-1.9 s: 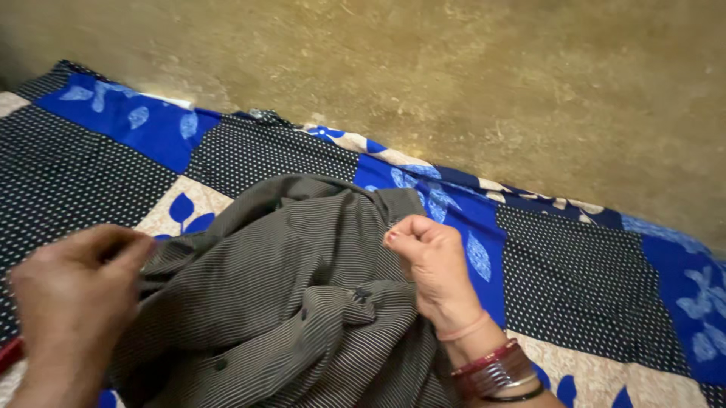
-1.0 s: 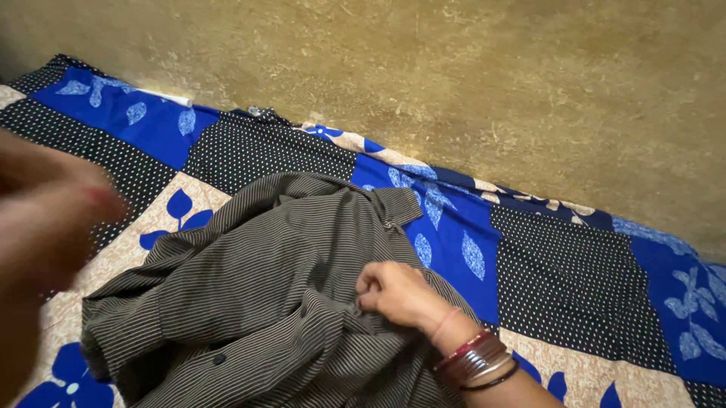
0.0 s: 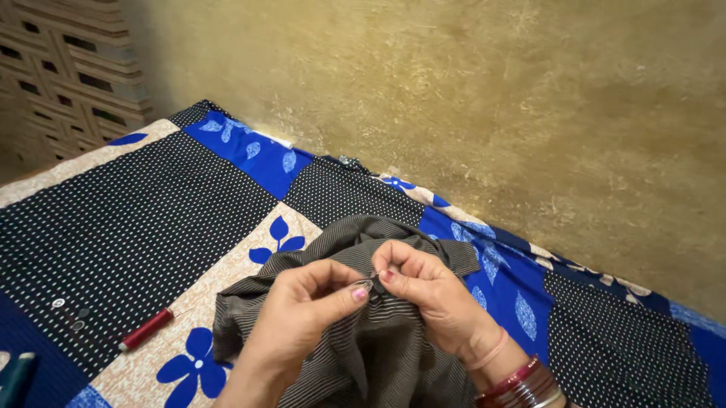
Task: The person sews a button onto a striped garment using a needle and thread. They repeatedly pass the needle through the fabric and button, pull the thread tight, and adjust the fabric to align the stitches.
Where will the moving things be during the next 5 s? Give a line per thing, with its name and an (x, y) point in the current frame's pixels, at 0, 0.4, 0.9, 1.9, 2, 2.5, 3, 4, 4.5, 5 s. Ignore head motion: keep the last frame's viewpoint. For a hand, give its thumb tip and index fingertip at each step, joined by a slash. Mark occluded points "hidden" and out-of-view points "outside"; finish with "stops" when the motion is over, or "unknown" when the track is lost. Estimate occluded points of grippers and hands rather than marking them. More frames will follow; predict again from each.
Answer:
dark striped shirt: (357, 317) (349, 312) (354, 293) (360, 289) (362, 289) (362, 290) (364, 290) (358, 284) (358, 288) (355, 292)
sewing needle with thread: (365, 280) (306, 240) (322, 251) (349, 257) (352, 253) (360, 256) (356, 258) hidden hidden (360, 249)
dark button: (350, 262) (315, 252) (354, 262) (369, 251) (368, 252) (369, 254) (363, 262) hidden hidden hidden
left hand: (361, 293)/(364, 286) (298, 248)/(298, 249) (316, 248)/(307, 232) (338, 263)/(342, 263) (339, 266)/(346, 255) (346, 267)/(352, 256) (344, 268)/(346, 260) (340, 268)/(339, 265) (369, 269)/(367, 257) (326, 236)/(323, 234)
right hand: (382, 273)/(381, 274) (334, 251)/(326, 250) (368, 260)/(360, 258) (390, 245)/(385, 244) (388, 245)/(383, 245) (386, 247)/(378, 250) (374, 262)/(368, 255) (355, 273)/(348, 261) (376, 258)/(369, 248) (374, 266)/(371, 262)

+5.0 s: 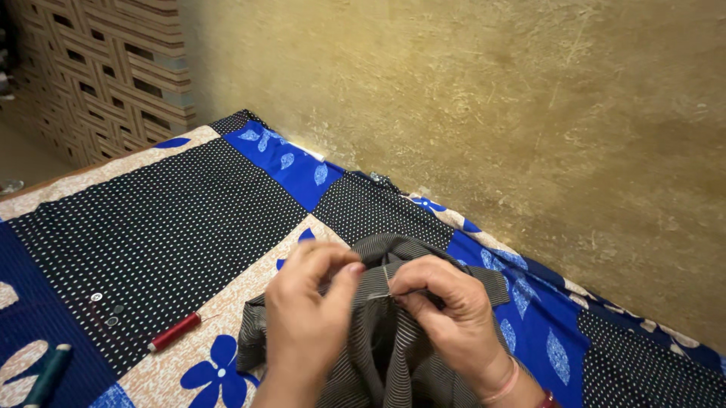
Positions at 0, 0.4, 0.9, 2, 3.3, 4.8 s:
sewing needle with thread: (387, 278) (383, 302) (307, 259) hidden hidden hidden
left hand: (354, 265)/(352, 261) (377, 302)/(378, 295) (306, 255)/(307, 256) (265, 250)/(273, 257) (386, 325)/(387, 324) (350, 283)/(351, 287)
right hand: (401, 297)/(397, 292) (398, 313)/(394, 311) (398, 331)/(394, 329) (430, 308)/(428, 296) (462, 281)/(459, 272) (424, 344)/(423, 348)

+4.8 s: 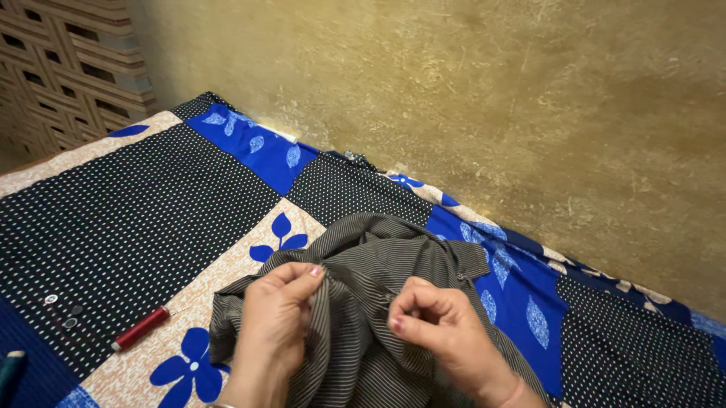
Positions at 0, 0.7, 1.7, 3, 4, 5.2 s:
dark striped shirt: (361, 313) (360, 311) (364, 315) (377, 330) (355, 329) (355, 329)
sewing needle with thread: hidden hidden hidden hidden (320, 257) (219, 231)
left hand: (319, 268)/(321, 272) (281, 265)/(283, 268) (271, 224)/(279, 207) (280, 232)/(295, 231) (311, 225)/(324, 226) (211, 233)/(211, 234)
right hand: (395, 327)/(395, 330) (416, 286)/(410, 277) (385, 365)/(386, 363) (346, 317)/(349, 313) (338, 301)/(326, 309) (398, 269)/(402, 275)

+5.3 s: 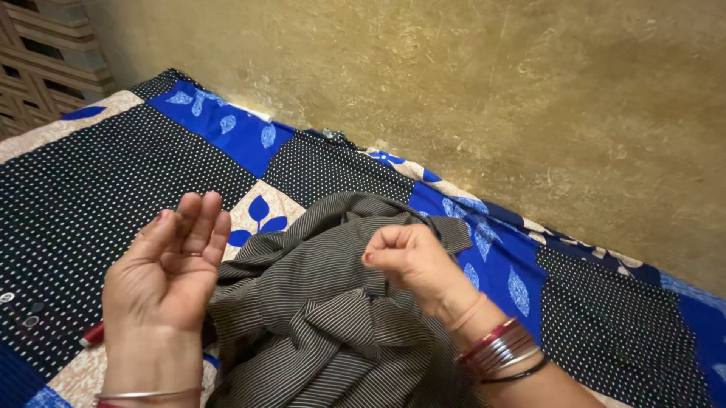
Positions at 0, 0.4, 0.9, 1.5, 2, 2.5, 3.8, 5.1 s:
dark striped shirt: (338, 306) (338, 306) (330, 303) (339, 301) (417, 308) (350, 307) (325, 303) (343, 306)
sewing needle with thread: (170, 215) (184, 198) hidden hidden hidden hidden hidden (347, 273)
dark button: hidden hidden hidden (394, 289) (440, 223) (367, 280) hidden hidden
left hand: (165, 216)/(173, 213) (173, 197)/(175, 204) (78, 186)/(64, 168) (363, 289)/(370, 266) (363, 233)/(368, 244) (328, 290)/(331, 297) (361, 311)/(373, 295) (336, 280)/(340, 274)
right hand: (365, 256)/(369, 262) (362, 261)/(365, 266) (380, 295)/(376, 289) (387, 313)/(381, 304) (510, 205)/(489, 200) (394, 280)/(396, 257) (376, 261)/(364, 248) (389, 251)/(376, 251)

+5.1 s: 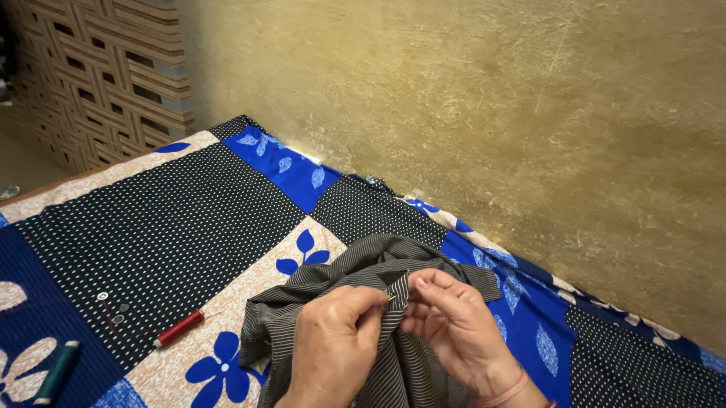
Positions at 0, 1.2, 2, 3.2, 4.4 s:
right hand: (424, 286)/(413, 285) (404, 308)/(394, 293) (397, 297)/(396, 286) (398, 307)/(400, 279) (399, 309)/(398, 296)

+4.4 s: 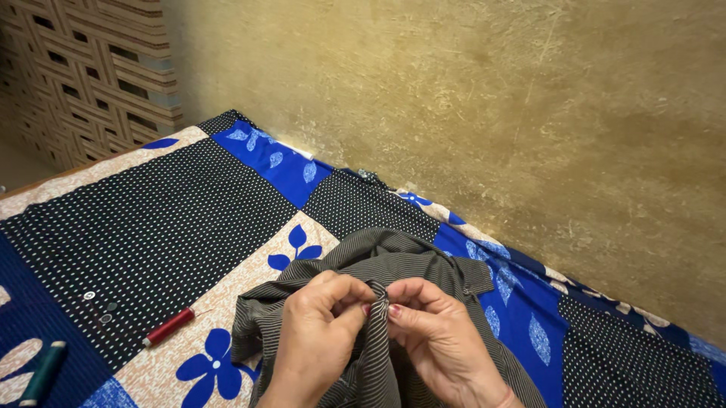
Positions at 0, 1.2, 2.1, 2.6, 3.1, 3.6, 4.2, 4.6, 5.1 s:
sewing needle with thread: (381, 307) (383, 313) (394, 311) (368, 294) (341, 277) (381, 322) (302, 283) (277, 271) (335, 282)
dark button: hidden hidden hidden hidden (393, 320) (393, 320) (388, 335) (385, 345) (382, 359)
left hand: (363, 310)/(369, 299) (377, 313)/(370, 296) (387, 311)/(390, 303) (385, 317)/(391, 308) (338, 284)/(353, 262) (381, 327)/(375, 324) (269, 242)/(288, 227) (227, 240)/(242, 233) (326, 287)/(342, 259)
right hand: (393, 305)/(393, 292) (389, 330)/(392, 315) (405, 311)/(398, 306) (387, 326)/(384, 320) (410, 315)/(409, 311) (408, 315)/(409, 314) (403, 333)/(388, 323) (397, 321)/(393, 327) (428, 314)/(426, 290)

